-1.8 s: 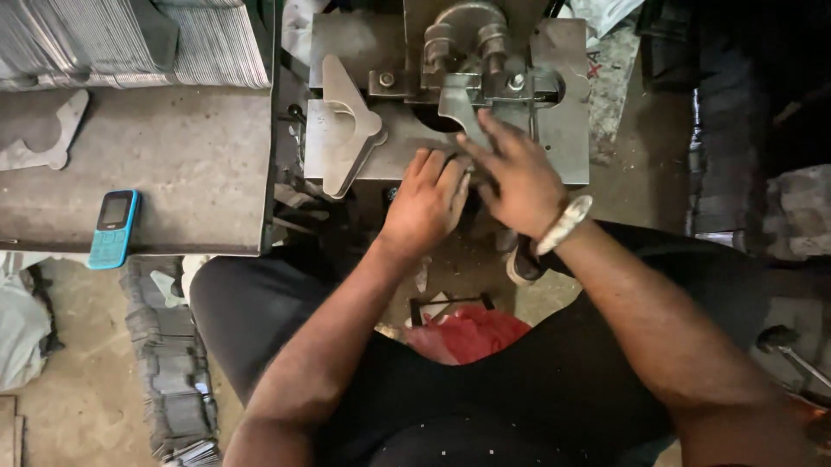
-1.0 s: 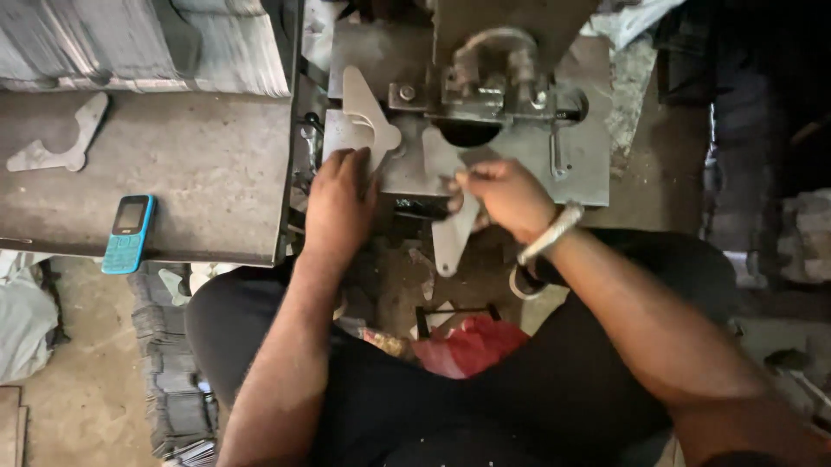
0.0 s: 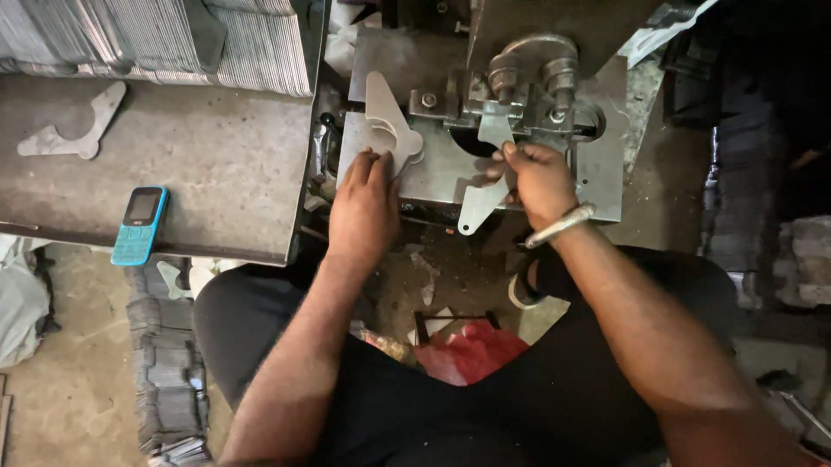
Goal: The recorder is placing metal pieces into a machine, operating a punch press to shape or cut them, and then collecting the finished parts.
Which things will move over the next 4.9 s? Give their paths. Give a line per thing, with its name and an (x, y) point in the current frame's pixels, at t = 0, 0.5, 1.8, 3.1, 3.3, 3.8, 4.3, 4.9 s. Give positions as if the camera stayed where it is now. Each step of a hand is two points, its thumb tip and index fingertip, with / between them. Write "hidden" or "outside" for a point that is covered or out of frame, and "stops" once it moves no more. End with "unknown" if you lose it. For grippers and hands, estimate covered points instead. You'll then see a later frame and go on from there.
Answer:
flat notched metal plate: (403, 136) (411, 138) (507, 162) (500, 173) (505, 175) (623, 146) (604, 128) hidden
flat notched metal plate: hidden hidden (401, 140) (404, 141) (472, 178) (508, 156) (509, 163) (481, 215)
left hand: (394, 184)/(387, 156) (409, 180)/(405, 148) (502, 206)/(501, 175) (402, 184)/(396, 150) (454, 220)/(457, 184) (499, 212)/(504, 177) (500, 211)/(503, 174) (478, 238)/(475, 196)
right hand: (508, 146)/(497, 160) (509, 147)/(497, 159) (596, 142)/(601, 131) (507, 146)/(496, 162) (515, 150)/(508, 160) (637, 138)/(636, 137) (629, 112)/(636, 101) (506, 229)/(499, 207)

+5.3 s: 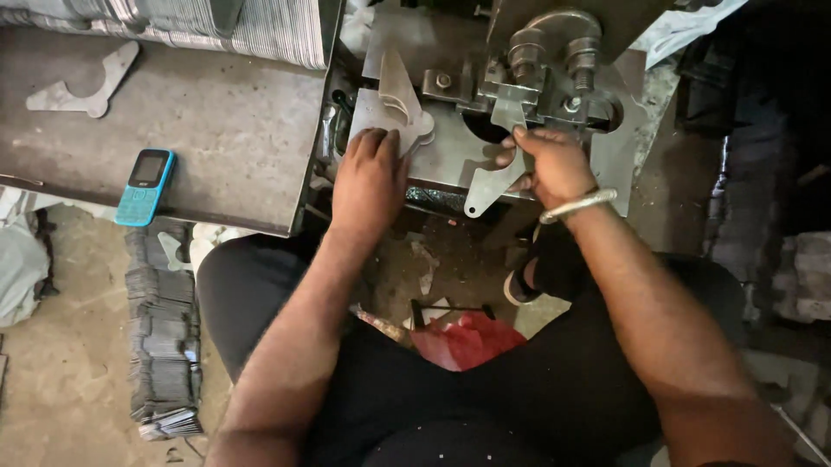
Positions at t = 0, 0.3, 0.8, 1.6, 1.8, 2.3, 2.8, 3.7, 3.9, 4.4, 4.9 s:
flat notched metal plate: (512, 153) (511, 152) (523, 163) (622, 115) hidden hidden hidden hidden hidden hidden hidden
flat notched metal plate: (413, 118) (413, 118) (507, 159) (518, 139) (518, 141) (488, 193) (506, 149) (629, 146) (626, 115) hidden hidden
flat notched metal plate: hidden hidden (413, 116) (413, 116) (413, 116) (413, 116) (413, 116) (522, 135) (523, 137) (523, 140) (492, 197)
left hand: (405, 156)/(392, 129) (406, 155)/(398, 126) (499, 197)/(509, 169) (510, 191)/(516, 156) (508, 192)/(515, 157) (483, 193)/(477, 158) (407, 157)/(397, 122) (508, 187)/(514, 156) (509, 188)/(515, 154) (508, 190)/(515, 153) (483, 193)/(475, 160)
right hand: (518, 129)/(508, 142) (517, 129)/(506, 144) (543, 159)/(534, 160) (642, 98)/(657, 91) (595, 138)/(606, 115) (519, 200)/(512, 181) (520, 128)/(509, 139) (648, 140)/(647, 137) (656, 95)/(660, 92) (615, 128)/(620, 110) (521, 208)/(513, 187)

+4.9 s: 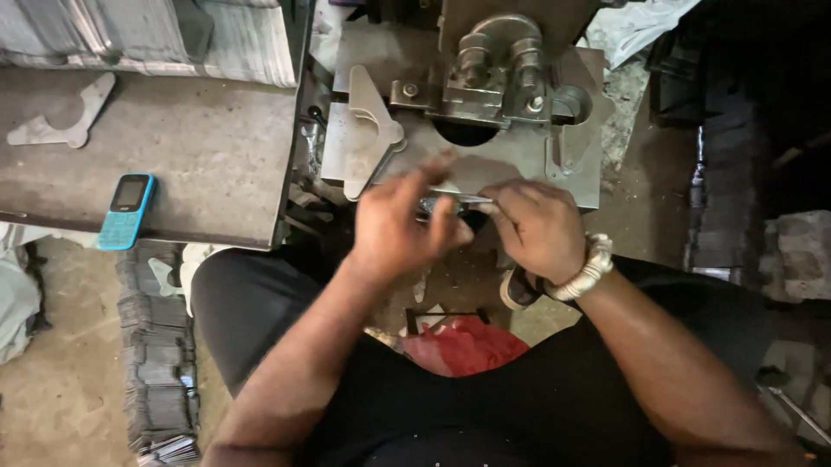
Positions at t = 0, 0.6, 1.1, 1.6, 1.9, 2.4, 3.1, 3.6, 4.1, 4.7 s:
flat notched metal plate: (461, 198) (476, 156) (482, 159) (596, 122) (580, 110) hidden hidden hidden hidden hidden
flat notched metal plate: (384, 130) (384, 130) (451, 147) (487, 143) (486, 142) (486, 150) (477, 154) (478, 153) (601, 144) hidden
flat notched metal plate: hidden hidden hidden (382, 129) (382, 129) (382, 129) (382, 129) (414, 138) (487, 145) (484, 149)
left hand: (450, 195)/(440, 164) (375, 166)/(367, 137) (429, 190)/(436, 158) (480, 189)/(482, 158) (478, 193)/(480, 159) (482, 207)/(479, 170) (378, 167)/(363, 140) (406, 178)/(403, 147) (481, 195)/(481, 163) (477, 195)/(478, 159)
right hand: (489, 207)/(479, 188) (482, 135)/(473, 147) (496, 146)/(487, 156) (613, 108)/(615, 107) (601, 95)/(606, 86) (492, 198)/(482, 153) (482, 132)/(474, 145) (490, 137)/(482, 147) (623, 124)/(620, 124) (568, 125)/(570, 106)

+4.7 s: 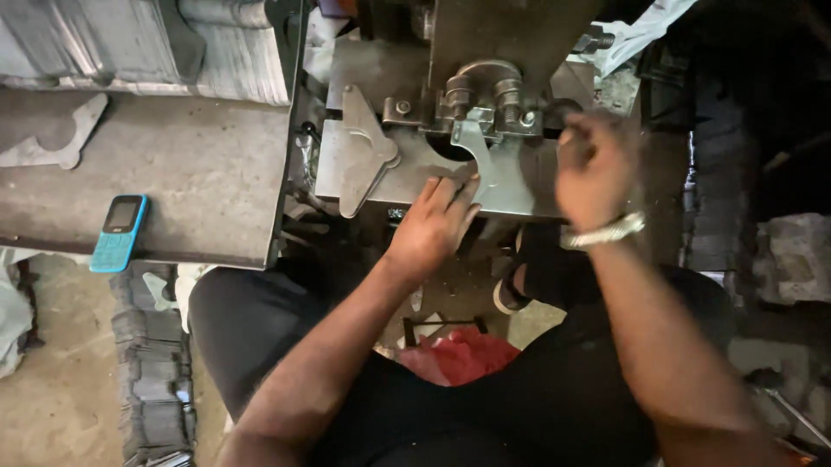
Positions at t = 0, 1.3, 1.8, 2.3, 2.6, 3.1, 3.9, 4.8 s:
flat notched metal plate: (482, 166) (472, 173) (516, 193) (582, 135) hidden hidden hidden hidden
flat notched metal plate: (377, 148) (377, 148) (480, 175) (478, 157) (481, 160) (468, 200) (472, 172) (614, 140)
flat notched metal plate: hidden hidden (377, 149) (377, 149) (377, 149) (377, 149) (377, 149) (488, 161)
left hand: (475, 212)/(476, 177) (369, 184)/(363, 157) (462, 223)/(468, 192) (471, 212)/(471, 177) (473, 213)/(472, 177) (462, 231)/(457, 196) (367, 185)/(364, 163) (480, 208)/(481, 184)
right hand: (564, 141)/(566, 122) (481, 152)/(470, 166) (525, 177)/(521, 180) (597, 105)/(603, 99) (589, 116)/(594, 103) (487, 225)/(473, 196) (481, 153)/(470, 163) (639, 126)/(636, 128)

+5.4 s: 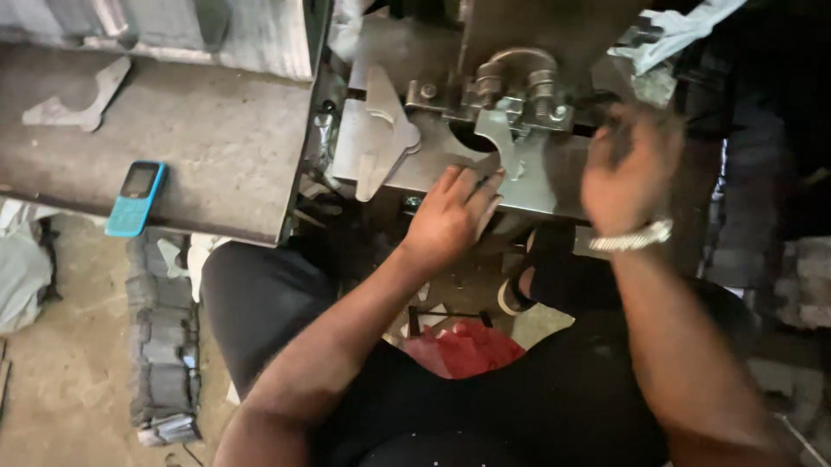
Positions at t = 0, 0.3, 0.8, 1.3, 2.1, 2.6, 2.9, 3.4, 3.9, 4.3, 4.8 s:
flat notched metal plate: (505, 156) (496, 167) (496, 158) (497, 160) (620, 131) hidden hidden hidden hidden hidden hidden
flat notched metal plate: (400, 132) (400, 132) (400, 132) (411, 128) (506, 153) (506, 158) (482, 171) (488, 169) (488, 168) (540, 197) (620, 128)
flat notched metal plate: hidden hidden hidden hidden (398, 133) (398, 133) (398, 133) (398, 133) (399, 129) (500, 175) (499, 153)
left hand: (494, 203)/(500, 170) (493, 223)/(489, 189) (393, 171)/(382, 140) (411, 174)/(413, 144) (493, 203)/(496, 167) (490, 209)/(495, 177) (490, 223)/(483, 179) (391, 175)/(383, 143) (389, 173)/(390, 144) (480, 217)/(491, 186) (487, 207)/(492, 175)
right hand: (600, 137)/(609, 111) (506, 216)/(491, 182) (506, 143)/(495, 153) (508, 142)/(497, 151) (646, 100)/(653, 94) (544, 180)/(536, 145) (506, 212)/(494, 182) (498, 143)/(486, 154) (497, 139)/(487, 151) (556, 175)/(550, 175) (633, 100)/(640, 99)

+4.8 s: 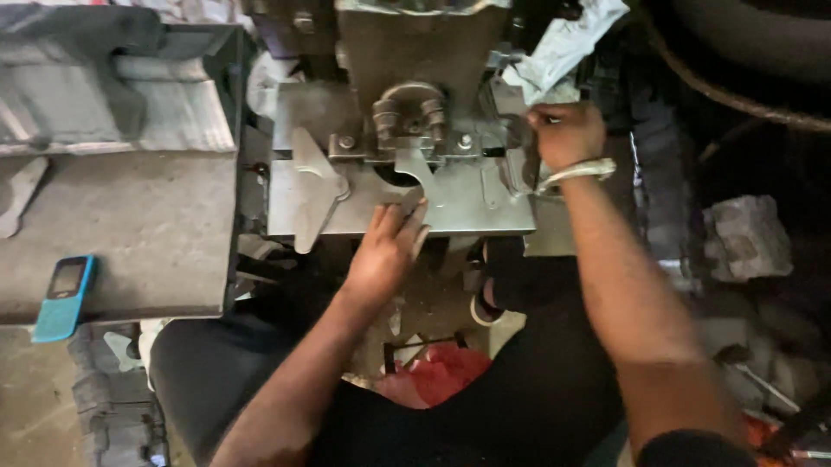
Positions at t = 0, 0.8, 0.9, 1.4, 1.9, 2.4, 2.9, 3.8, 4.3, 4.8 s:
flat notched metal plate: (426, 183) (403, 220) (391, 236) (421, 198) (424, 199) (544, 152) (545, 136) hidden hidden hidden
flat notched metal plate: (328, 185) (328, 185) (328, 185) (328, 185) (328, 185) (439, 195) (431, 185) (428, 194) (435, 207) (423, 203)
left hand: (426, 233)/(423, 204) (402, 243)/(394, 223) (382, 239)/(368, 204) (329, 224)/(318, 199) (336, 232)/(322, 197) (432, 246)/(440, 213) (429, 233)/(430, 199) (426, 245)/(426, 211) (337, 219)/(315, 193) (329, 224)/(317, 194)
right hand: (533, 116)/(539, 113) (434, 240)/(417, 219) (428, 242)/(421, 231) (425, 175)/(416, 186) (433, 177)/(424, 186) (555, 144)/(548, 148) (553, 120)/(552, 118) (457, 222)/(439, 186) (433, 180)/(426, 196) (425, 175)/(419, 188)

